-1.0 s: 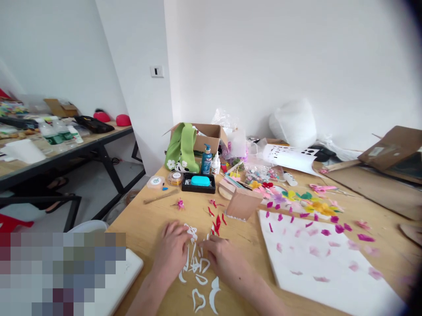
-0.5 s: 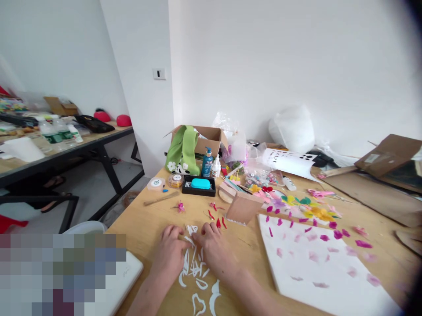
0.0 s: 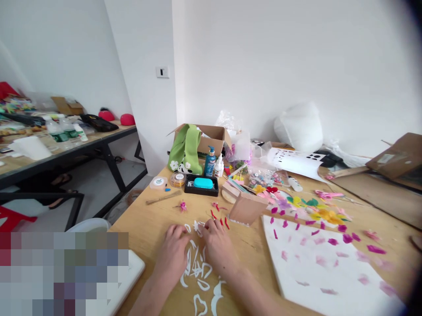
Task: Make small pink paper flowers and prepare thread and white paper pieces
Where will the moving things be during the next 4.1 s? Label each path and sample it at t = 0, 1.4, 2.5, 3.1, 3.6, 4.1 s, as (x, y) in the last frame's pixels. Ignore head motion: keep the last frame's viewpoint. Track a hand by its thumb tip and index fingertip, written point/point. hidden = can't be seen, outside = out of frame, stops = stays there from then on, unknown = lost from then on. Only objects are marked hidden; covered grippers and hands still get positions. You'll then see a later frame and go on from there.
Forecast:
long crescent white paper piece: (216, 298) (216, 298) (216, 298) (216, 298) (217, 309) (217, 309)
left hand: (179, 246)/(194, 239) (175, 245)/(189, 245) (170, 241)/(182, 229) (183, 239)/(189, 229) (185, 240)/(193, 231) (186, 240)/(193, 229)
right hand: (209, 239)/(199, 232) (204, 245)/(193, 246) (226, 228)/(208, 222) (232, 281)/(224, 279) (225, 298)/(222, 307) (216, 305)/(214, 309)

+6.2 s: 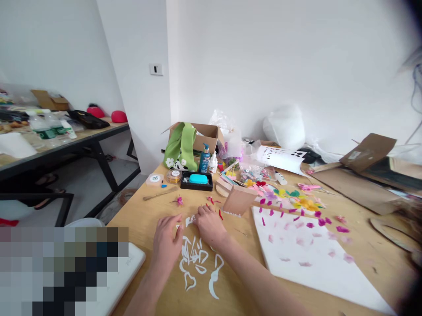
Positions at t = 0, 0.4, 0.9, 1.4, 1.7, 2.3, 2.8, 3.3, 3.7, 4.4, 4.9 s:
heart-shaped white paper outline: (190, 282) (190, 282) (190, 282) (188, 280) (187, 285) (212, 256) (226, 243) (228, 246) (226, 248) (230, 248) (229, 248)
small wavy white paper piece: hidden (202, 210) (197, 234) (188, 228) (189, 227) (197, 237) (205, 237) (211, 248) (210, 247) (210, 241) (210, 241)
left hand: (179, 225)/(183, 217) (182, 225)/(185, 217) (195, 234)/(196, 237) (190, 229)/(190, 230) (192, 229)/(189, 229) (200, 237)/(196, 236) (208, 243)/(203, 245) (219, 254)/(213, 259) (215, 250)/(209, 256) (212, 244)/(211, 243) (212, 243)/(212, 244)
right hand: (197, 221)/(198, 222) (205, 211)/(202, 218) (201, 230)/(202, 242) (192, 279)/(189, 277) (193, 284)/(187, 277) (210, 251)/(205, 256) (220, 249)/(218, 231) (217, 246)/(218, 229) (222, 245)/(217, 233) (221, 243)/(222, 243) (221, 244)/(220, 241)

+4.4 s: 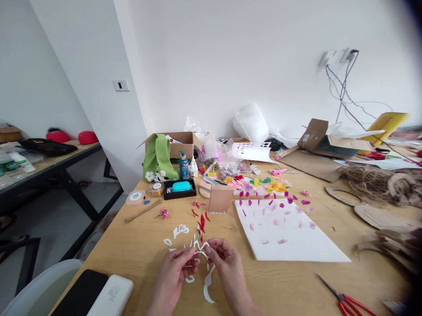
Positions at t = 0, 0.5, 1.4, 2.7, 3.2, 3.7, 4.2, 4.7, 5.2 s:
heart-shaped white paper outline: (205, 248) (205, 249) (210, 244) (196, 261) (201, 252) (202, 251) (203, 252) stops
small wavy white paper piece: (196, 247) (196, 247) (162, 235) (171, 240) (190, 247) (193, 248) (195, 251) stops
left hand: (198, 249)/(199, 248) (197, 248)/(199, 249) (166, 236)/(166, 235) (173, 240)/(173, 240) (193, 248)/(190, 253) (198, 251)/(194, 256) (200, 255)/(196, 260) (201, 259)/(199, 259) (202, 251)/(196, 262)
right hand: (205, 246)/(208, 245) (205, 246)/(206, 244) (212, 240)/(213, 238) (195, 255)/(196, 257) (201, 249)/(204, 248) (201, 248)/(207, 250) (202, 248)/(203, 247) (201, 248)/(201, 251) (200, 249)/(200, 250)

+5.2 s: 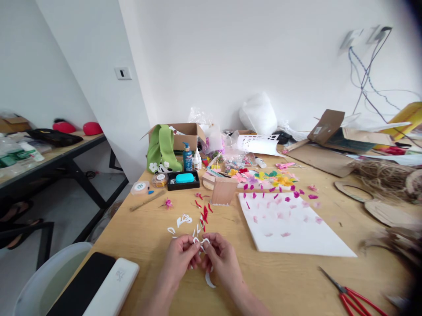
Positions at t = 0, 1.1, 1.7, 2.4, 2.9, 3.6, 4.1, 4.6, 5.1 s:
heart-shaped white paper outline: (205, 244) (212, 252) (205, 242) hidden hidden hidden hidden hidden hidden
small wavy white paper piece: (196, 242) (171, 233) (169, 230) stops
long crescent white paper piece: (208, 278) (208, 278) (199, 269) stops
narrow red petal: hidden hidden hidden hidden (194, 227) (193, 230) (193, 232) (192, 234) (203, 218)
small pale green loop: (206, 241) (206, 241) hidden hidden hidden (188, 233) (180, 229) stops
left hand: (205, 240)/(198, 250) (171, 234)/(173, 239) (168, 229)/(163, 224) (174, 231)/(172, 226) (176, 232)/(176, 228) (186, 235)/(191, 236) (182, 229)/(184, 230) (182, 229)/(184, 229) (183, 227)/(182, 233)
right hand: (203, 239)/(202, 240) (216, 261)/(217, 258) (208, 247)/(204, 251) (204, 228)/(197, 229) (201, 227)/(197, 227) (199, 231)/(190, 231) (205, 224)/(198, 226) (200, 230)/(197, 234) (215, 215)/(210, 217)

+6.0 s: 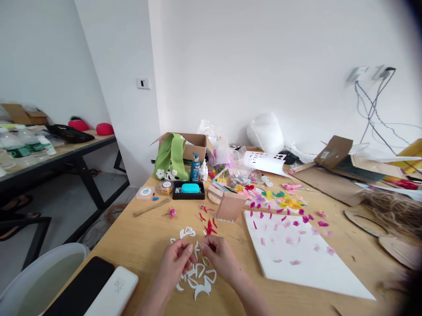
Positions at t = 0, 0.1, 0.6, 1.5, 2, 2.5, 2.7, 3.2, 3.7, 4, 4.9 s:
small pale green loop: (196, 246) (197, 249) (194, 244) (199, 245) (199, 222) stops
small thin white paper outline: hidden hidden hidden hidden (211, 276) (210, 279) (210, 271) (208, 266) (207, 259) stops
left hand: (197, 244)/(193, 252) (199, 247)/(193, 254) (196, 246)/(192, 252) (196, 250)/(196, 256) (190, 247)/(190, 241) (202, 288)/(209, 276) (197, 274)/(204, 268) (202, 260)/(206, 259) (204, 262)/(203, 270) (205, 256)/(200, 266) (207, 256)/(202, 267)
right hand: (201, 244)/(206, 254) (202, 245)/(206, 255) (208, 252)/(206, 252) (200, 247)/(201, 244) (197, 221)/(200, 229) (213, 267)/(209, 264) (217, 274)/(212, 271) (215, 265)/(214, 266) (209, 253)/(207, 255) (208, 251)/(211, 263) (207, 252)/(208, 259)

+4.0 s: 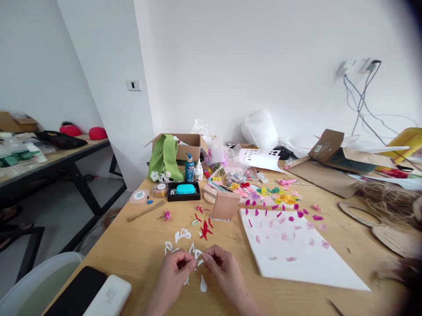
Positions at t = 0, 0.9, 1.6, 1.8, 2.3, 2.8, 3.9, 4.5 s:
small thin white paper outline: (200, 262) (199, 261) (198, 261) (199, 267) (199, 257) (187, 248) (161, 240) (161, 240)
left hand: (199, 259)/(195, 269) (201, 259)/(197, 270) (201, 262)/(193, 271) (206, 270)/(193, 277) (199, 256)/(195, 269) (191, 246)/(190, 256) (152, 242)/(169, 245) (151, 239)/(166, 244)
right hand: (202, 253)/(205, 266) (200, 254)/(202, 261) (200, 253)/(202, 262) (195, 265)/(202, 272) (200, 256)/(208, 267) (214, 251)/(213, 252) (139, 217)/(140, 213) (142, 213)/(140, 213)

